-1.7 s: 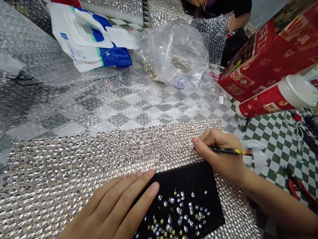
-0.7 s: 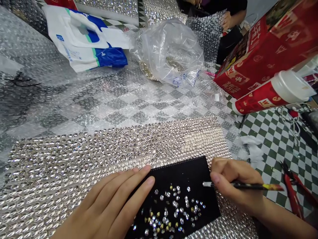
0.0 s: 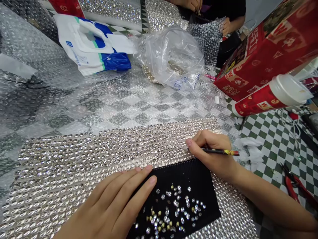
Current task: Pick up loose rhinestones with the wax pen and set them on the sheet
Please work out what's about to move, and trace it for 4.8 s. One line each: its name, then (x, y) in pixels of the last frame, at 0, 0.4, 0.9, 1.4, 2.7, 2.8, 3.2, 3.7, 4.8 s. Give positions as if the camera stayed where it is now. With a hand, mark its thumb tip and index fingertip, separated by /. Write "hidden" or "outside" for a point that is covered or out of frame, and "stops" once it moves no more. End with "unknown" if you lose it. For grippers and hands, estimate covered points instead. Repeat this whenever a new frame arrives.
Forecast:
black wax pen with colorful end: (216, 151) (226, 157) (221, 187) (217, 152) (219, 185) (230, 174) (218, 150) (229, 185) (223, 156)
left hand: outside/(156, 182) (138, 219)/(155, 181) (135, 222)/(156, 182) (136, 221)/(156, 183) (146, 237)/(156, 182) (143, 231)/(156, 182) (130, 207)/(157, 180) (141, 224)/(157, 181) (132, 209)/(155, 181)
right hand: (188, 141)/(203, 156) (193, 147)/(211, 163) (188, 188)/(219, 196) (187, 143)/(204, 157) (186, 176)/(211, 192) (194, 163)/(218, 179) (190, 141)/(208, 156) (188, 169)/(215, 187) (195, 142)/(210, 159)

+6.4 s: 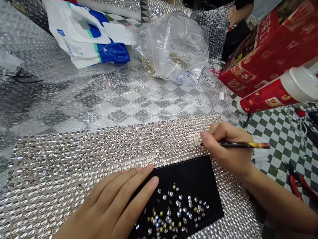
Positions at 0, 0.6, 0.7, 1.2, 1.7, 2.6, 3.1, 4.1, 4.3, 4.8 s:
black wax pen with colorful end: (233, 145) (220, 191) (238, 176) (226, 146) (226, 188) (231, 139) (247, 155) (251, 152) (232, 144) (223, 144)
left hand: (137, 215)/(158, 181) (142, 226)/(156, 182) (143, 229)/(155, 183) (138, 215)/(158, 179) (142, 227)/(157, 181) outside/(157, 181) outside/(158, 181) (142, 218)/(158, 179) (142, 215)/(158, 180) outside/(158, 179)
right hand: (201, 133)/(220, 149) (180, 187)/(208, 198) (197, 164)/(224, 183) (198, 137)/(216, 152) (187, 179)/(215, 197) (200, 129)/(219, 144) (206, 138)/(228, 160) (204, 142)/(230, 161) (198, 130)/(217, 147) (194, 131)/(208, 149)

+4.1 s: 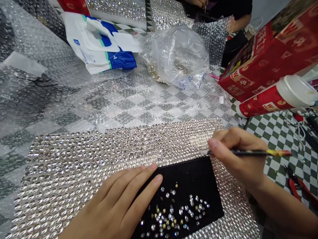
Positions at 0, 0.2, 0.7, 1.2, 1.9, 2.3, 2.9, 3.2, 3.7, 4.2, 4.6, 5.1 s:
black wax pen with colorful end: (248, 153) (231, 145) (223, 146) (236, 148) (241, 208) (236, 215) (240, 205) (242, 132) (220, 132) (225, 130) (228, 135) (242, 141)
left hand: (146, 215)/(162, 178) (146, 212)/(161, 179) (156, 238)/(162, 177) (155, 236)/(161, 179) (158, 236)/(161, 179) outside/(161, 180) (157, 236)/(160, 179) outside/(161, 179) (142, 211)/(161, 178) (143, 212)/(161, 179) (139, 211)/(161, 179) outside/(161, 179)
right hand: (205, 144)/(230, 161) (200, 132)/(217, 148) (195, 133)/(209, 150) (205, 134)/(221, 153) (195, 189)/(225, 214) (200, 188)/(225, 219) (211, 183)/(237, 211) (209, 128)/(228, 142) (195, 128)/(212, 138) (199, 126)/(214, 137) (198, 128)/(215, 141) (208, 135)/(230, 151)

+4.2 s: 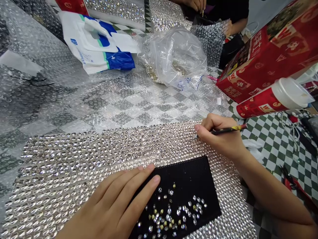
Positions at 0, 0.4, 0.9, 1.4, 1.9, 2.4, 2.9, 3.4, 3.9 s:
black wax pen with colorful end: (222, 131) (225, 136) (238, 142) (236, 201) (241, 217) (238, 215) (273, 173) (228, 140) (227, 144)
left hand: (140, 214)/(158, 180) (136, 213)/(158, 180) outside/(159, 180) (150, 237)/(158, 179) (144, 231)/(158, 177) (152, 229)/(162, 180) (144, 233)/(157, 178) outside/(158, 179) outside/(159, 179)
right hand: (196, 126)/(212, 138) (195, 128)/(212, 141) (205, 135)/(227, 151) (202, 189)/(228, 206) (207, 195)/(237, 223) (204, 195)/(231, 221) (223, 155)/(247, 178) (203, 129)/(218, 148) (204, 128)/(219, 148)

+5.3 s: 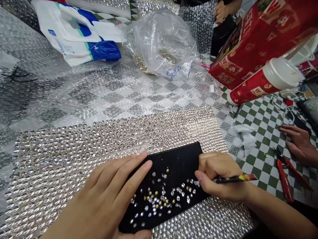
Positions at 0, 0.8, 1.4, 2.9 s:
black wax pen with colorful end: (226, 180) (211, 120) (256, 138) (223, 131)
left hand: (142, 216)/(150, 165) (148, 216)/(152, 164) (151, 222)/(152, 164) (150, 221)/(150, 164)
right hand: (195, 172)/(220, 184) (188, 113)/(202, 127) (218, 122)/(235, 147) (196, 119)/(213, 135)

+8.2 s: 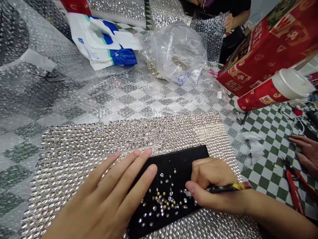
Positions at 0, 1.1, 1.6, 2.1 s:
black wax pen with colorful end: (220, 189) (229, 136) (243, 186) (260, 156)
left hand: (157, 233)/(155, 165) (153, 222)/(157, 167) (149, 216)/(156, 165) (152, 219)/(156, 165)
right hand: (185, 183)/(214, 198) (203, 128)/(220, 143) (210, 171)/(234, 192) (221, 143)/(241, 162)

